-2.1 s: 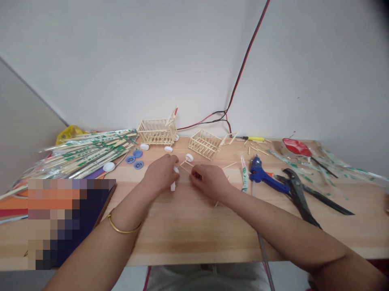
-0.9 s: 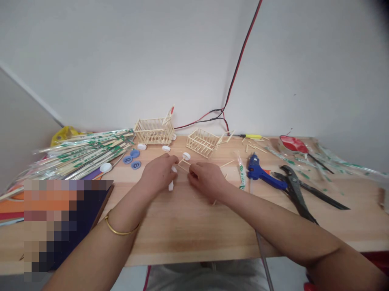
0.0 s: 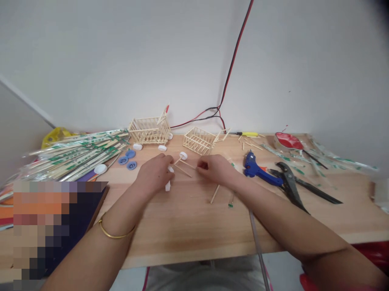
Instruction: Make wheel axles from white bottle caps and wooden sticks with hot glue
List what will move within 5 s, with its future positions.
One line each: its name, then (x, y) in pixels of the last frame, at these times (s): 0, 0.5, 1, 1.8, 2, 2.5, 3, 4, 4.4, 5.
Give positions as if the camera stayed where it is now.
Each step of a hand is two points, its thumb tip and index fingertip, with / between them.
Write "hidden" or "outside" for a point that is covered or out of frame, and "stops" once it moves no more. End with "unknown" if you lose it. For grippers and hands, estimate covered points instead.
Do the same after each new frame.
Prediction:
right hand: (201, 168)/(201, 170) (198, 169)/(198, 171) (197, 170)/(197, 172) (196, 176)/(196, 179) (195, 177)/(196, 179) (202, 170)/(200, 172) (203, 171)/(200, 173) (200, 172)/(199, 174) (200, 172)/(199, 174) (200, 176)/(198, 177)

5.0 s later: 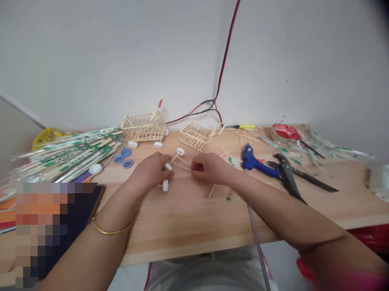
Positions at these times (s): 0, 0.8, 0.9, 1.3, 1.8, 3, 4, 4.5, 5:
left hand: (169, 172)/(170, 169) (168, 172)/(171, 169) (168, 172)/(172, 167) (168, 171)/(172, 161) (168, 171)/(175, 159) (148, 137)/(147, 150) (156, 142)/(152, 159) (162, 146)/(162, 152) (161, 144)/(160, 155)
right hand: (197, 171)/(196, 173) (193, 172)/(193, 174) (193, 172)/(193, 175) (201, 165)/(199, 167) (196, 166)/(195, 168) (199, 161)/(200, 164) (200, 162)/(199, 165) (199, 158)/(199, 161) (205, 146)/(216, 157)

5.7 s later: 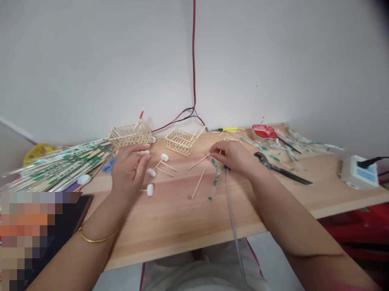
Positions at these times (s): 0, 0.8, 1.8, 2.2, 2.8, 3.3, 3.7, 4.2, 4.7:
thin wooden stick: (199, 162) hidden (214, 147) stops
left hand: (148, 157)/(150, 157) (160, 166)/(161, 159) (144, 155)/(144, 152) (143, 155)/(144, 151) (136, 152)/(138, 149) (195, 207)/(179, 207) (186, 186)/(184, 186) (184, 187)/(184, 190) (183, 193)/(182, 195)
right hand: (214, 154)/(212, 156) (205, 169)/(202, 172) (226, 142)/(223, 144) (217, 133)/(218, 133) (217, 133)/(216, 134) (182, 190)/(180, 191) (184, 192)/(184, 195) (188, 191)/(187, 194) (187, 194)/(186, 197)

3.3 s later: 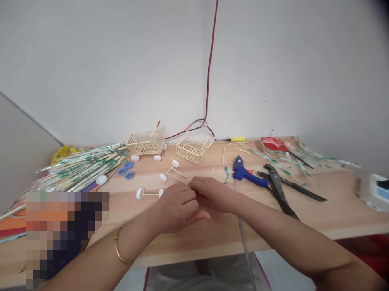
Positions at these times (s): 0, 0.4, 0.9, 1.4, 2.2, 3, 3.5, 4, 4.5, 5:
wooden stick cart with white wheels and red handle: (146, 143) (146, 143) (146, 143) (146, 143) (146, 143) (146, 143) (148, 142) (123, 128) (129, 138) (132, 140)
left hand: (208, 213)/(191, 211) (198, 192)/(196, 192) (195, 193)/(195, 196) (194, 199)/(192, 201) (195, 200)/(193, 201) (146, 154)/(139, 133) (146, 152)/(142, 137) (131, 146)/(112, 129) (130, 148)/(126, 141) (133, 151)/(128, 138)
right hand: (193, 196)/(191, 197) (195, 198)/(195, 201) (198, 198)/(198, 200) (197, 201)/(197, 203) stops

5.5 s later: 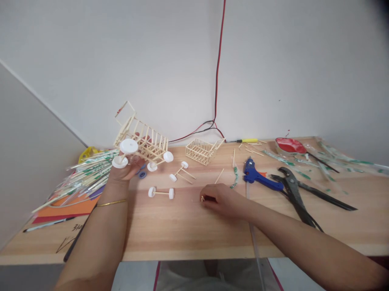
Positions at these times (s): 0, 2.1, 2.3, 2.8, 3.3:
left hand: (135, 151)/(139, 141) (147, 154)/(139, 140) (146, 152)/(141, 143) (143, 148)/(142, 142) (143, 149)/(142, 143)

